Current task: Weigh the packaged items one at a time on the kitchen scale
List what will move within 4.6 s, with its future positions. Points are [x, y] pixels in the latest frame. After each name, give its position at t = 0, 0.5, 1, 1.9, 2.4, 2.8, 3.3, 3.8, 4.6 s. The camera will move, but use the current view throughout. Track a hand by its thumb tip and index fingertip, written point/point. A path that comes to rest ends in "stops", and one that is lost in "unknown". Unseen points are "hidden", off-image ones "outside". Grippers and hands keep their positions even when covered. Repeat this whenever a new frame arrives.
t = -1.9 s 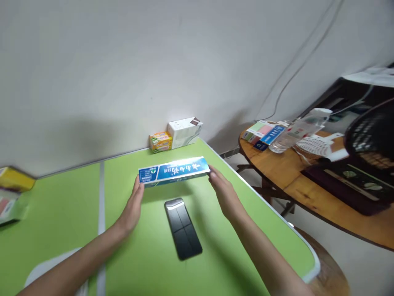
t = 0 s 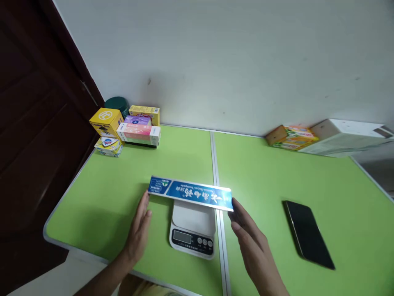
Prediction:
blue toothpaste box: [190, 193] [150, 155] [143, 151] stops
white box with brown squares: [346, 138] [346, 138] [346, 138] [346, 138] [336, 143] [329, 147] [313, 208] [201, 201] [205, 206]
left hand: [149, 205]/[146, 189] [127, 153]/[123, 151] [125, 152]/[123, 149] [350, 205]/[325, 196] unknown
right hand: [229, 217]/[229, 197] [168, 162]/[166, 155] [161, 157]/[158, 148] [371, 220]/[333, 208] outside outside outside [254, 256]/[248, 215] [320, 271]/[281, 231]

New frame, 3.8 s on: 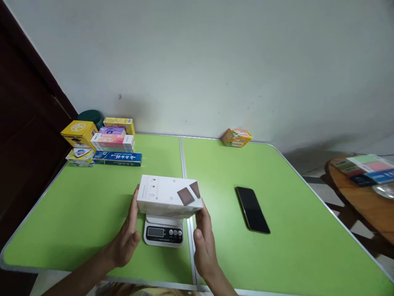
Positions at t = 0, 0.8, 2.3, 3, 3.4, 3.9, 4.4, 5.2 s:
white box with brown squares: [169, 196] [173, 199] [82, 169] [75, 164] stops
orange soap pack: [236, 137] [236, 137] [236, 137] [236, 137] [236, 137] [236, 137] [242, 135] [170, 199]
left hand: [138, 232]/[138, 193] [108, 220]/[114, 195] [39, 184]/[49, 167] [62, 180]/[51, 169] [158, 206]/[167, 194] [252, 142]/[250, 144] [251, 131]/[249, 129] [152, 220]/[151, 198]
right hand: [199, 226]/[201, 198] [243, 227]/[224, 206] [78, 197]/[106, 166] [74, 187]/[102, 167] [200, 206]/[192, 194] [290, 153]/[265, 152] [264, 130]/[249, 131] [193, 224]/[184, 200]

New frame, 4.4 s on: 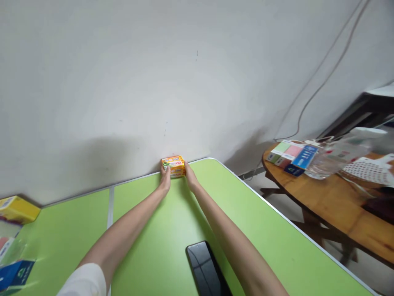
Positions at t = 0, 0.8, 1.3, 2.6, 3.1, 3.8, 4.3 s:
orange soap pack: [174, 167] outside outside outside outside outside outside

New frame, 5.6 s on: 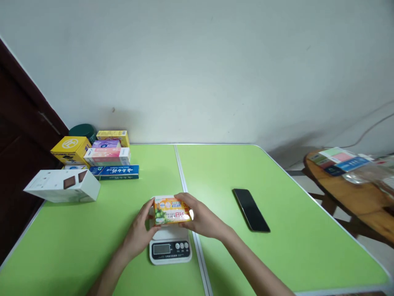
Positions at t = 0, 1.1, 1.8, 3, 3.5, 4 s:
white box with brown squares: [63, 185] [63, 185] [63, 185] [63, 185] [63, 185] [75, 191]
orange soap pack: [172, 210] [165, 211] [257, 157] [251, 144] stops
left hand: [156, 226]/[153, 199] [158, 224]/[151, 198] [261, 164]/[257, 154] [235, 170]/[240, 171] [96, 200]/[98, 193] [35, 204]/[46, 193]
right hand: [181, 225]/[172, 198] [183, 228]/[179, 193] [269, 163]/[271, 158] [238, 162]/[234, 160] [132, 193]/[130, 190] [93, 210]/[101, 176]

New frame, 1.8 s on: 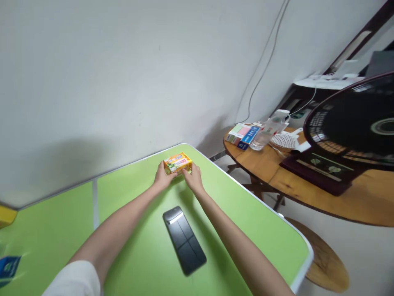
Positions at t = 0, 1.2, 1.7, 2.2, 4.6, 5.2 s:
white box with brown squares: outside outside outside outside [154, 149] [155, 150]
orange soap pack: [178, 163] [178, 146] stops
left hand: [176, 173]/[170, 163] [144, 199]/[150, 197] outside unknown
right hand: [182, 169]/[184, 161] [151, 182]/[151, 180] outside outside [164, 157]/[164, 155] [155, 177]/[153, 173]

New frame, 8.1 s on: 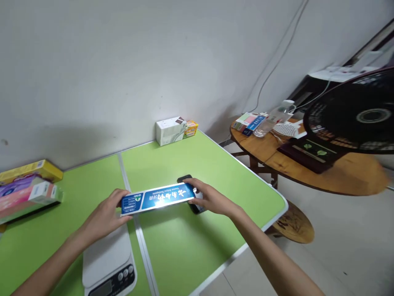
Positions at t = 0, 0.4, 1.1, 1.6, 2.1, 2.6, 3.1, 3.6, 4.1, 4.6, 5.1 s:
blue toothpaste box: [158, 198] [183, 131] [173, 116] stops
pink and white box: [23, 201] [23, 201] [23, 201] [23, 201] [23, 201] [23, 201] [33, 204] [108, 243] [107, 243] [103, 244] [166, 173]
left hand: [130, 215]/[132, 199] [165, 140]/[160, 128] [162, 122]/[155, 114] [159, 123]/[155, 117] [138, 204]/[141, 198] [20, 231]/[26, 209] [21, 221]/[28, 200] [95, 264]/[99, 237] [61, 290]/[54, 257] [72, 271]/[75, 247] [147, 184]/[144, 172]
right hand: [190, 200]/[181, 182] [204, 131]/[202, 120] [189, 112]/[188, 109] [188, 109]/[187, 110] [160, 200]/[155, 198] [59, 210]/[58, 196] [51, 202]/[46, 187] [128, 240]/[122, 220] [149, 240]/[150, 211] [130, 232]/[130, 223] [188, 166]/[186, 170]

